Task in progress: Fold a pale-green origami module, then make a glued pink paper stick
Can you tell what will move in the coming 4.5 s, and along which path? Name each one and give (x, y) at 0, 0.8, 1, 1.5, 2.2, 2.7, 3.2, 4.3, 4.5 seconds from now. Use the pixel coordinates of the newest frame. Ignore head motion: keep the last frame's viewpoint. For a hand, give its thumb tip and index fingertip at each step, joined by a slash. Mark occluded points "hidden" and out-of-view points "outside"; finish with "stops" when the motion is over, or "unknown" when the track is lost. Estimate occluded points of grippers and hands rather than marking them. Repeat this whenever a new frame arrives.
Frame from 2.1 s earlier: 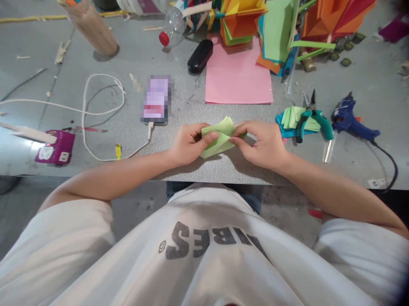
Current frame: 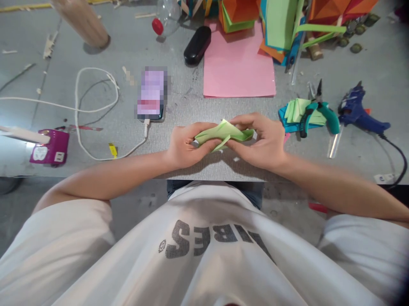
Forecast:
pale-green folded origami paper: (223, 134) (215, 125) (218, 128) (225, 138) (222, 140) (224, 138) (225, 137) stops
left hand: (226, 144)/(218, 131) (211, 127)/(203, 118) (217, 131)/(209, 123) (228, 145)/(219, 138) (226, 147)/(215, 140) (227, 145)/(212, 142) (228, 144)/(214, 140) (211, 151)/(213, 145) (215, 151)/(217, 147)
right hand: (223, 141)/(227, 125) (228, 138)/(238, 112) (219, 138)/(234, 132) (222, 135)/(231, 136) (228, 130)/(239, 128) (231, 128)/(241, 128) (243, 119)/(242, 128) (232, 152)/(240, 136) (241, 148)/(240, 139)

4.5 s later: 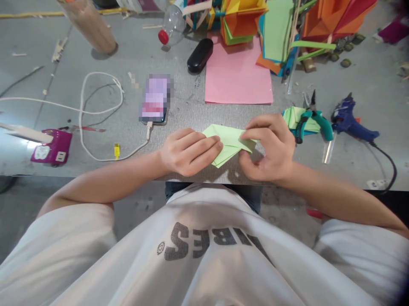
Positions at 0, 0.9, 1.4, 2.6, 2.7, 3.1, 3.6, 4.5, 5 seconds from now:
left hand: (216, 154)/(218, 150) (223, 161)/(223, 154) (220, 157)/(221, 155) (217, 148)/(214, 147) (217, 147)/(216, 145) (213, 146)/(215, 145) (209, 145)/(215, 145) (209, 147)/(209, 151) (217, 148)/(216, 148)
right hand: (240, 152)/(240, 143) (244, 143)/(242, 141) (237, 146)/(234, 144) (239, 141)/(237, 142) (239, 141)/(237, 142) (239, 141)/(237, 142) (227, 158)/(227, 138) (225, 154)/(225, 151) (234, 158)/(233, 153)

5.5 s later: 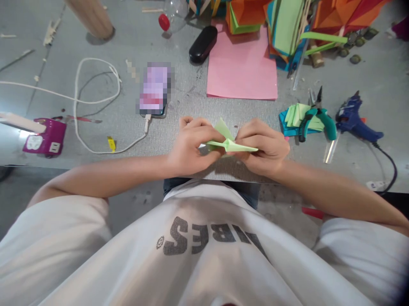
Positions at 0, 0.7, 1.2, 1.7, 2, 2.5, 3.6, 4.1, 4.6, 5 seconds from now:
pale-green folded origami paper: (228, 144) (225, 144) (223, 147) (225, 146) (225, 146) (225, 147) (226, 146) (225, 146) (243, 103) (235, 107)
left hand: (227, 150)/(222, 145) (221, 146)/(217, 147) (221, 148)/(218, 149) (219, 146)/(219, 148) (221, 147)/(216, 150) (220, 147)/(217, 150) (225, 141)/(207, 150) (221, 144)/(207, 150) (216, 150)/(201, 89) (222, 130)/(217, 116)
right hand: (228, 157)/(229, 151) (238, 152)/(238, 147) (239, 150)/(241, 149) (229, 157)/(228, 151) (229, 154)/(231, 147) (234, 150)/(235, 146) (229, 135)/(233, 139) (249, 121)/(242, 131) (258, 106)/(255, 120) (248, 117)/(247, 127)

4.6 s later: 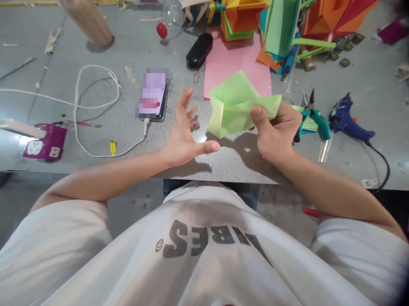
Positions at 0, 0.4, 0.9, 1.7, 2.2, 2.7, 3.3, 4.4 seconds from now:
pale-green folded origami paper: (238, 105) (231, 110) (223, 123) (227, 124) (225, 131) (225, 128) (223, 128) (225, 133)
left hand: (213, 152)/(198, 93) (219, 132)/(214, 118) (220, 131)/(212, 132) (219, 133)/(208, 123) (219, 136)/(209, 135) (213, 130)/(207, 133) (204, 137)/(209, 138) (220, 140)/(216, 143)
right hand: (252, 108)/(251, 122) (243, 119)/(243, 129) (224, 132)/(231, 134) (226, 134)/(232, 128) (225, 134)/(231, 134) (236, 134)/(229, 132) (237, 132)/(238, 115) (221, 138)/(225, 132)

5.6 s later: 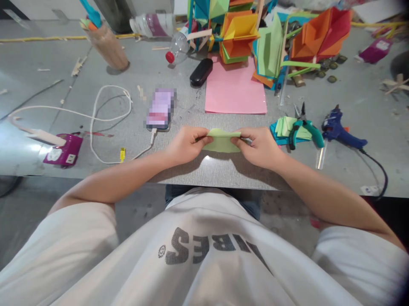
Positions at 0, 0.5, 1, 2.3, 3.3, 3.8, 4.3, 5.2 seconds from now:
pale-green folded origami paper: (223, 140) (223, 132) (220, 124) (224, 145) (225, 148) (225, 146) (223, 148) (225, 143)
left hand: (213, 138)/(209, 147) (221, 143)/(221, 134) (217, 133)/(213, 134) (223, 146)/(217, 147) (210, 147)/(214, 148) (217, 146)/(218, 144) (221, 151)/(219, 151) (221, 144)/(214, 141)
right hand: (228, 140)/(232, 147) (228, 145)/(218, 138) (235, 137)/(235, 134) (219, 148)/(230, 149) (235, 142)/(234, 148) (230, 147)/(228, 139) (222, 149)/(225, 152) (229, 141)/(231, 142)

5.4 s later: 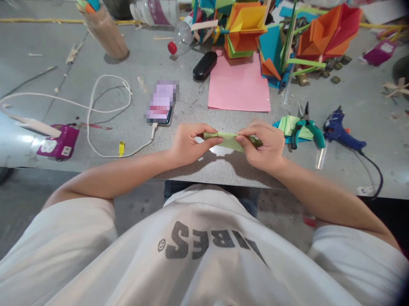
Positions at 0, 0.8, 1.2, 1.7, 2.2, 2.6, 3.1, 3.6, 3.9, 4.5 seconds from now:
pale-green folded origami paper: (228, 140) (230, 140) (233, 133) (229, 140) (230, 139) (224, 145) (229, 129) (227, 137) (232, 139) (230, 136)
left hand: (225, 139)/(218, 139) (219, 140)/(217, 144) (216, 141)/(214, 139) (224, 144)/(220, 136) (221, 136)/(221, 140) (221, 134)/(219, 136) (217, 127)/(209, 117) (229, 152)/(228, 140) (229, 155)/(231, 142) (211, 144)/(225, 126)
right hand: (234, 136)/(235, 141) (238, 133)/(237, 138) (244, 127)/(244, 132) (238, 133)/(238, 138) (238, 134)/(236, 138) (229, 142)/(230, 146) (234, 127)/(239, 135) (223, 150)/(232, 143) (223, 156)/(237, 143) (227, 138)/(243, 135)

